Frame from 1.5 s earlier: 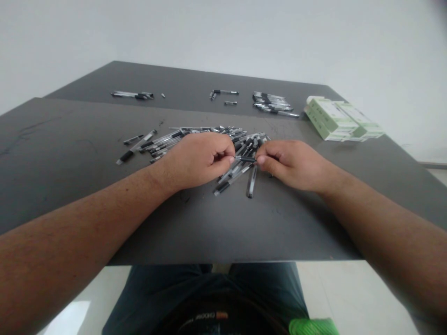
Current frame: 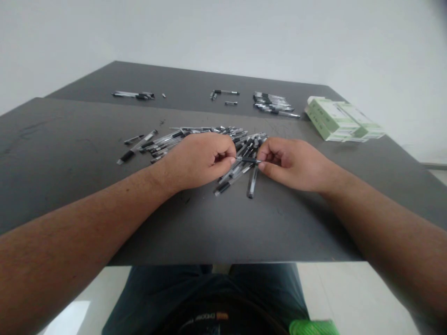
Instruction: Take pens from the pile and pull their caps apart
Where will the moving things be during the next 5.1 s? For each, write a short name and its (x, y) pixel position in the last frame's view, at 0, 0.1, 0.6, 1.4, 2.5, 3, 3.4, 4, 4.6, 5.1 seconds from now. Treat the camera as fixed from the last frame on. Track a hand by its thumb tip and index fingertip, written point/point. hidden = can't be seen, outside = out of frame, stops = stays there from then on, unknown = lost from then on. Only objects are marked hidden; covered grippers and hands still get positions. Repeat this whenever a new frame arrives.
clear pen with black grip: (252, 161) (250, 160) (249, 161) (250, 161) (251, 158) (269, 131) (272, 124) stops
left hand: (229, 159)/(228, 163) (229, 159)/(228, 163) (229, 159)/(228, 163) (229, 160)/(228, 163) (230, 158)/(232, 159) (215, 144)/(220, 141) (215, 137)/(219, 137) (244, 138)/(246, 140) (245, 140)/(246, 144) (237, 133)/(238, 130)
right hand: (260, 165)/(260, 165) (260, 164)/(261, 166) (258, 164)/(259, 165) (258, 166)/(259, 165) (258, 161)/(261, 167) (270, 133)/(270, 143) (276, 126)/(272, 138) stops

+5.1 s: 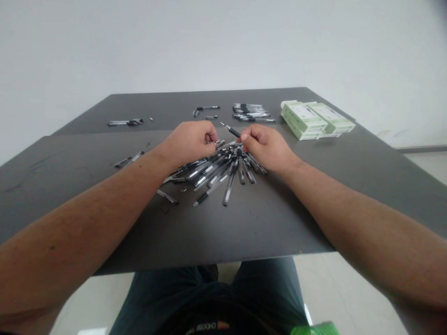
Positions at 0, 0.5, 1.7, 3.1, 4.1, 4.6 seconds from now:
clear pen with black grip: (237, 134) (240, 135) (239, 137) (239, 139) (227, 155) (224, 157)
capped clear and black pen: (163, 195) (163, 195) (136, 219) hidden (114, 188) (114, 188)
left hand: (213, 146)/(215, 143) (205, 139)/(208, 137) (132, 205)/(131, 204) (187, 153)/(191, 150) (199, 155)/(203, 151) (199, 157)/(206, 156)
right hand: (240, 136)/(243, 147) (242, 138)/(244, 146) (243, 141)/(245, 150) (239, 143)/(244, 151) (231, 159)/(235, 164) (231, 160)/(234, 166)

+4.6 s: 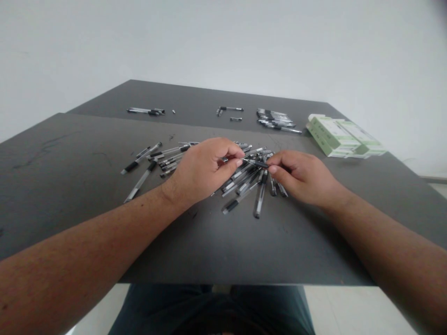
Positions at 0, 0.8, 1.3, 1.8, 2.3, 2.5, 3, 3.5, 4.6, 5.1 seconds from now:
clear pen with black grip: (261, 164) (259, 171) (259, 171) (262, 173) (258, 172) (259, 173) (259, 174) (259, 175) (261, 177) (263, 171)
left hand: (236, 160)/(242, 160) (240, 169)/(244, 170) (242, 171)/(247, 162) (241, 171)/(240, 174) (241, 171)/(240, 174) (242, 172)/(240, 175) (243, 173)/(241, 175) (243, 174)/(242, 176) (243, 174)/(243, 177) (240, 170)/(238, 172)
right hand: (268, 169)/(268, 175) (264, 173)/(263, 179) (264, 173)/(263, 179) (265, 178)/(263, 176) (266, 175)/(264, 180) (265, 177)/(265, 179) (264, 179)/(265, 179) (264, 181)/(264, 180) (263, 184)/(267, 183) (265, 178)/(263, 176)

